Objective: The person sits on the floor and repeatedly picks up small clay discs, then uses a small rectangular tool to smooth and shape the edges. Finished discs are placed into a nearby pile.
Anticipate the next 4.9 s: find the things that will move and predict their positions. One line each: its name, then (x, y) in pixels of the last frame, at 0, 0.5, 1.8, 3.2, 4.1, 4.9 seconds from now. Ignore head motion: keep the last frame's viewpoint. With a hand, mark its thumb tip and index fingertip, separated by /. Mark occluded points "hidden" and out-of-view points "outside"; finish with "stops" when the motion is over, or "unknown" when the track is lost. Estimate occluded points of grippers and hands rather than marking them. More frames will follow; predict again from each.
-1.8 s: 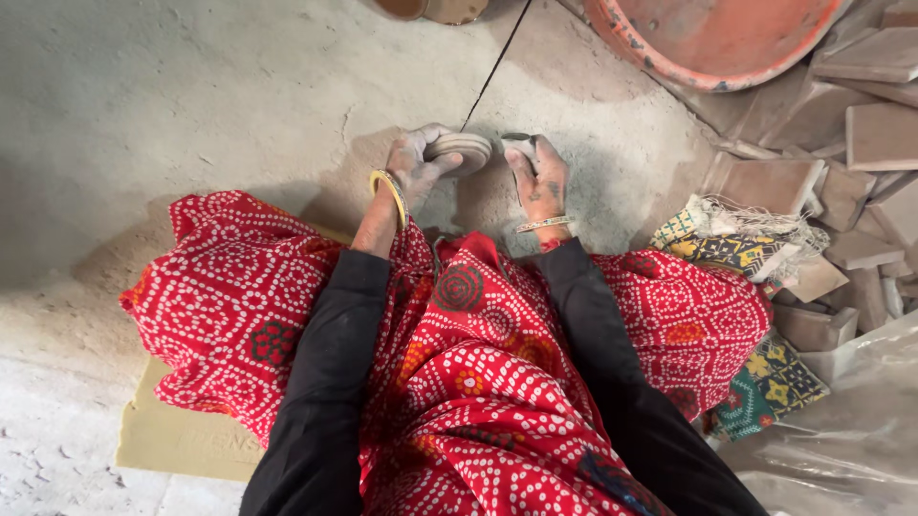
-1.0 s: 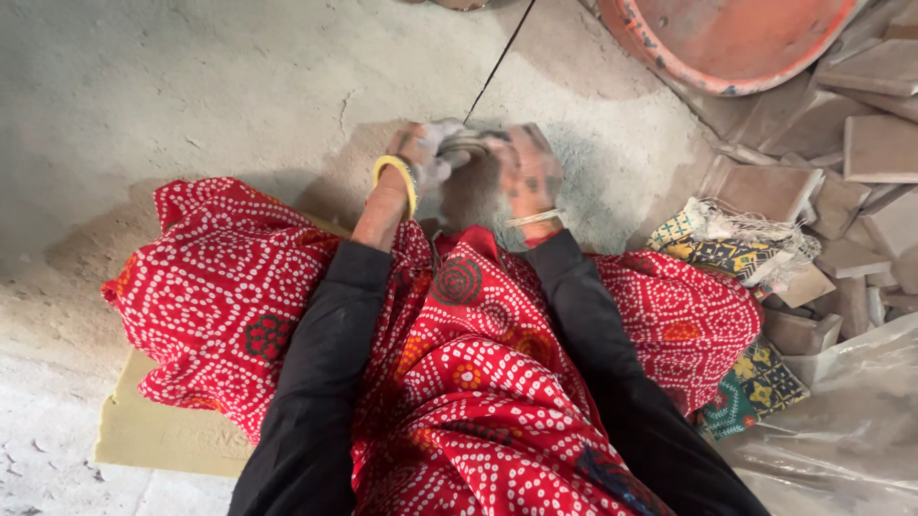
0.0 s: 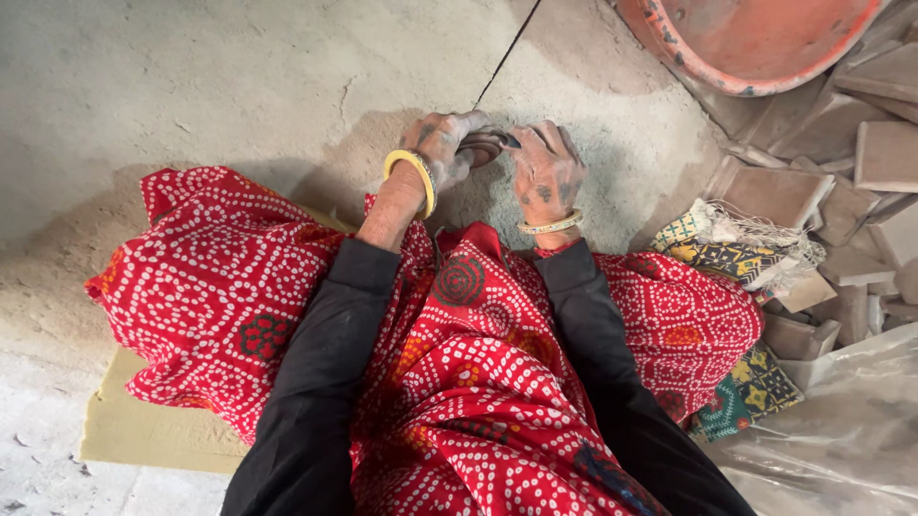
small stack of round clay discs: (478, 145) (476, 148) (523, 146) (489, 138) (468, 162) (449, 158)
folded dark sandpaper piece: (508, 140) (496, 140) (519, 142) (498, 126) (483, 114) (483, 108)
left hand: (475, 156)/(488, 128) (489, 161)/(495, 138) (488, 142)/(491, 118) (478, 149)/(483, 121) (479, 139)/(493, 101) (459, 139)/(475, 97)
right hand: (515, 146)/(513, 130) (509, 145)/(499, 131) (510, 142)/(516, 130) (493, 128)/(498, 118) (489, 127)/(497, 106) (486, 124)/(498, 107)

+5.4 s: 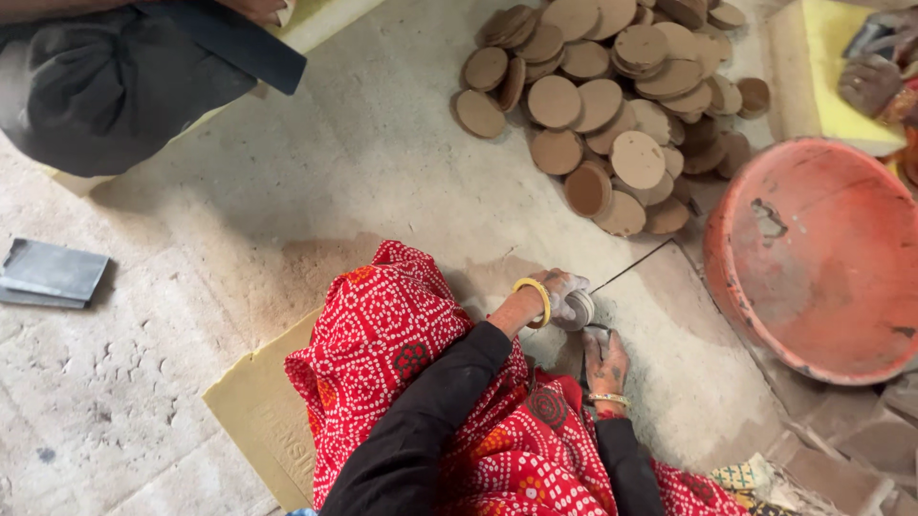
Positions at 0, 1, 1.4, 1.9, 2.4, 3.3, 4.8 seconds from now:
small stack of round clay discs: (575, 308) (517, 296) (533, 307) stops
folded dark sandpaper piece: (597, 331) (541, 316) (539, 318) (506, 324) (548, 349) (589, 339) (539, 336)
left hand: (568, 320)/(585, 292) (516, 303)/(518, 279) (500, 271)/(507, 233) (504, 325)/(511, 313) (539, 321)/(537, 316) (578, 309)/(575, 302) (522, 309)/(519, 298)
right hand: (589, 333)/(604, 327) (538, 309)/(548, 305) (532, 313)/(543, 308) (493, 337)/(511, 324) (621, 382)/(628, 372) outside outside

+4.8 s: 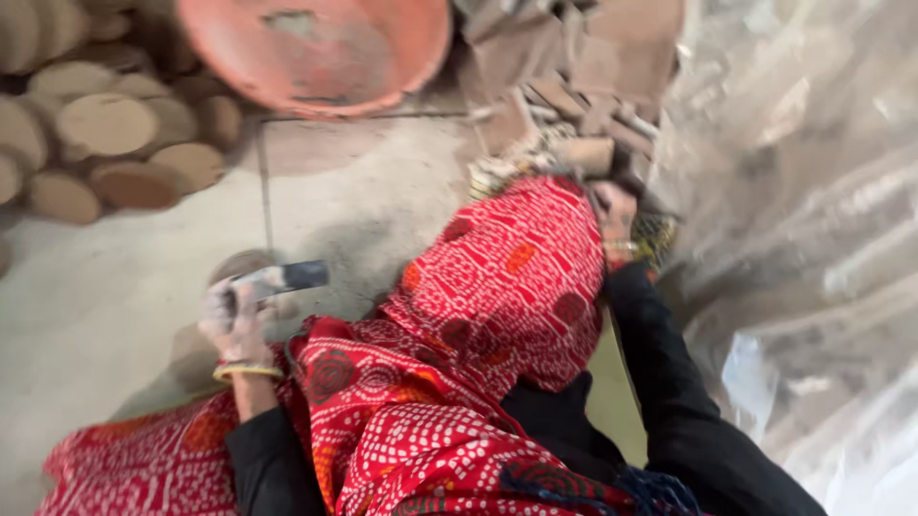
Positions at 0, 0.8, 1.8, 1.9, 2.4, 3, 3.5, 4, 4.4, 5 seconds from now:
folded dark sandpaper piece: (287, 278) (338, 263) (369, 254) (371, 259) (369, 268) (318, 277) (296, 287) (270, 271) (259, 258) (256, 270)
left hand: (245, 285)/(236, 282) (331, 269)/(309, 261) (360, 366)/(349, 329) (359, 358)/(346, 327) (364, 356)/(355, 344) (294, 317)/(282, 315) (257, 253)/(317, 266) (262, 255)/(239, 232) (261, 247)/(229, 231) (267, 263)/(263, 248)
right hand: (587, 184)/(589, 184) (362, 269)/(358, 256) (368, 260)/(366, 249) (369, 265)/(367, 253) (372, 277)/(371, 265) (328, 285)/(332, 281) (304, 283)/(295, 272) (297, 262)/(271, 269) (272, 279)/(245, 234) (270, 280)/(247, 260)

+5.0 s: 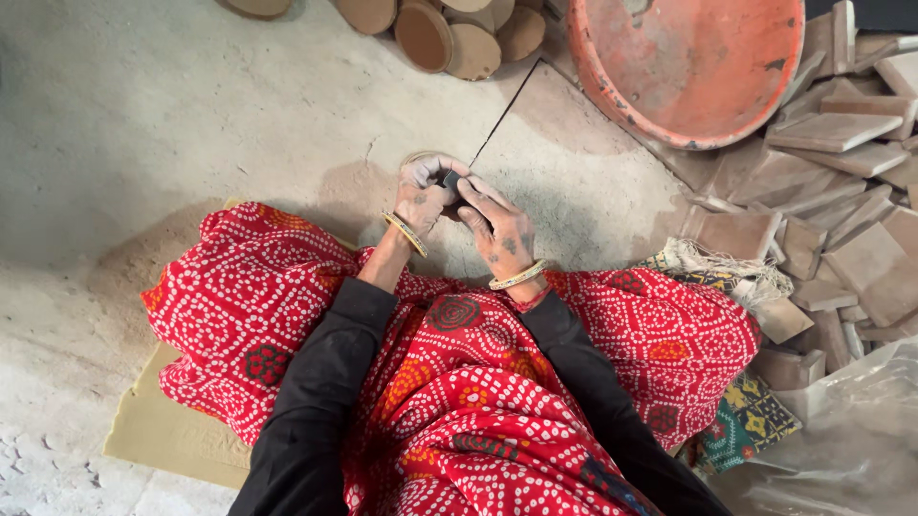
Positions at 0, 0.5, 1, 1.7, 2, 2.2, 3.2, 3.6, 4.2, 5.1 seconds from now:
small stack of round clay discs: (426, 161) (426, 161) (426, 161) (426, 161) (426, 161) (426, 161) (426, 161) (426, 161) (426, 161) (444, 191)
folded dark sandpaper piece: (452, 189) (459, 206) (472, 211) (468, 210) (464, 207) (465, 200) (483, 195) (488, 198) (473, 227) (481, 206)
left hand: (457, 187)/(465, 173) (465, 185)/(472, 186) (472, 193)/(479, 188) (470, 199)/(478, 197) (465, 192)/(473, 186) (466, 190)/(473, 182) (484, 195)/(483, 178) (479, 200)/(483, 183) (470, 218)/(474, 200) (464, 215)/(444, 167)
right hand: (463, 210)/(464, 182) (467, 224)/(468, 201) (484, 220)/(472, 218) (484, 218)/(469, 215) (476, 210)/(465, 214) (476, 213)/(470, 211) (484, 202)/(478, 201) (484, 205)/(479, 205) (478, 236)/(470, 233) (484, 223)/(493, 208)

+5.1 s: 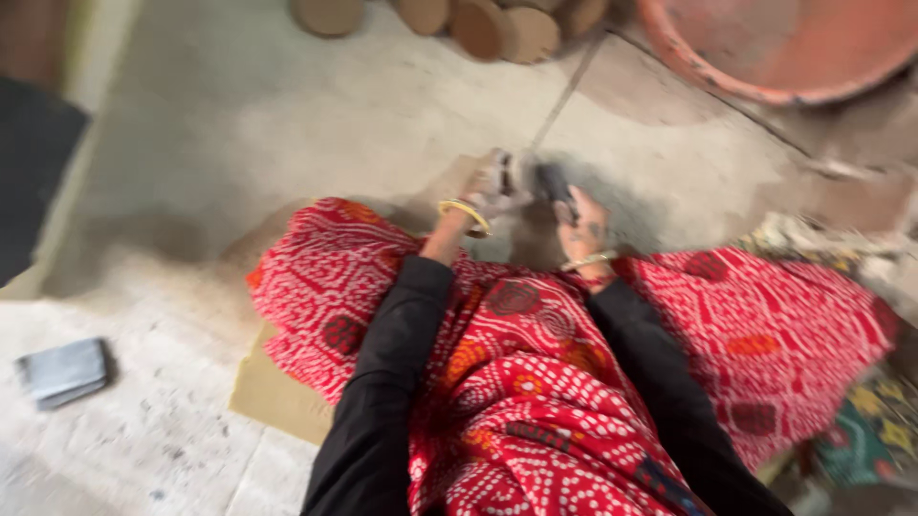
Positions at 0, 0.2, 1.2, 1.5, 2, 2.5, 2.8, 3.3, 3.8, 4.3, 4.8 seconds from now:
small stack of round clay discs: (514, 173) (525, 167) (533, 193) (517, 218) (535, 217) (555, 216) (550, 206) (556, 193) (550, 205) stops
folded dark sandpaper piece: (554, 186) (542, 188) (538, 167) (517, 173) (548, 180) (561, 183) (564, 166) (571, 156) (566, 171) (559, 176) (560, 190)
left hand: (533, 196)/(513, 149) (518, 190)/(515, 176) (525, 202)/(513, 192) (526, 188)/(529, 173) (551, 211)/(549, 187) (555, 224)/(556, 203) (555, 208)/(553, 197) (571, 206)/(563, 170) (557, 215)/(551, 198) (548, 218)/(545, 197) (544, 215)/(544, 189)
right hand: (556, 204)/(567, 189) (550, 208)/(562, 188) (545, 211)/(546, 168) (523, 209)/(515, 174) (556, 227)/(550, 189) (578, 236)/(573, 187) (576, 215)/(568, 172) (581, 193)/(577, 147) (572, 209)/(572, 163) (573, 222)/(569, 172) (566, 222)/(556, 193)

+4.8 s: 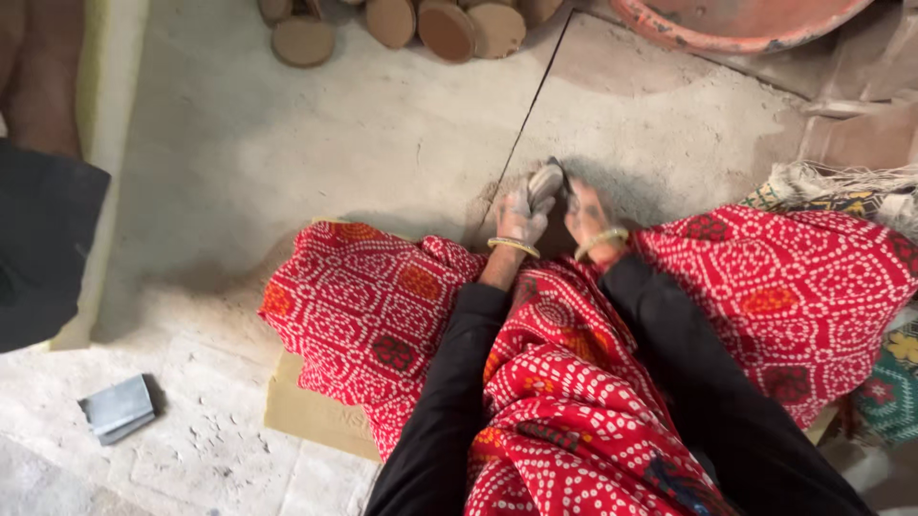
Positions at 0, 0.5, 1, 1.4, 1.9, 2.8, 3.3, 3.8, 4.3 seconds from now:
small stack of round clay discs: (544, 182) (530, 194) (537, 194) (531, 193) (526, 201) (536, 198) (539, 196) (536, 194) (543, 201)
folded dark sandpaper piece: (556, 168) (535, 160) (550, 170) (540, 164) (521, 174) (537, 173) (543, 163) stops
left hand: (546, 195)/(541, 170) (543, 207)/(533, 195) (547, 208)/(541, 189) (548, 204)/(544, 182) (545, 208)/(533, 167) (552, 214)/(554, 170) (556, 216)/(560, 171) (548, 212)/(536, 174) (550, 214)/(548, 183)
right hand: (568, 198)/(553, 171) (567, 198)/(552, 156) (570, 199)/(553, 159) (570, 203)/(551, 162) (557, 211)/(531, 176) (576, 207)/(549, 175) (582, 195)/(558, 161) stops

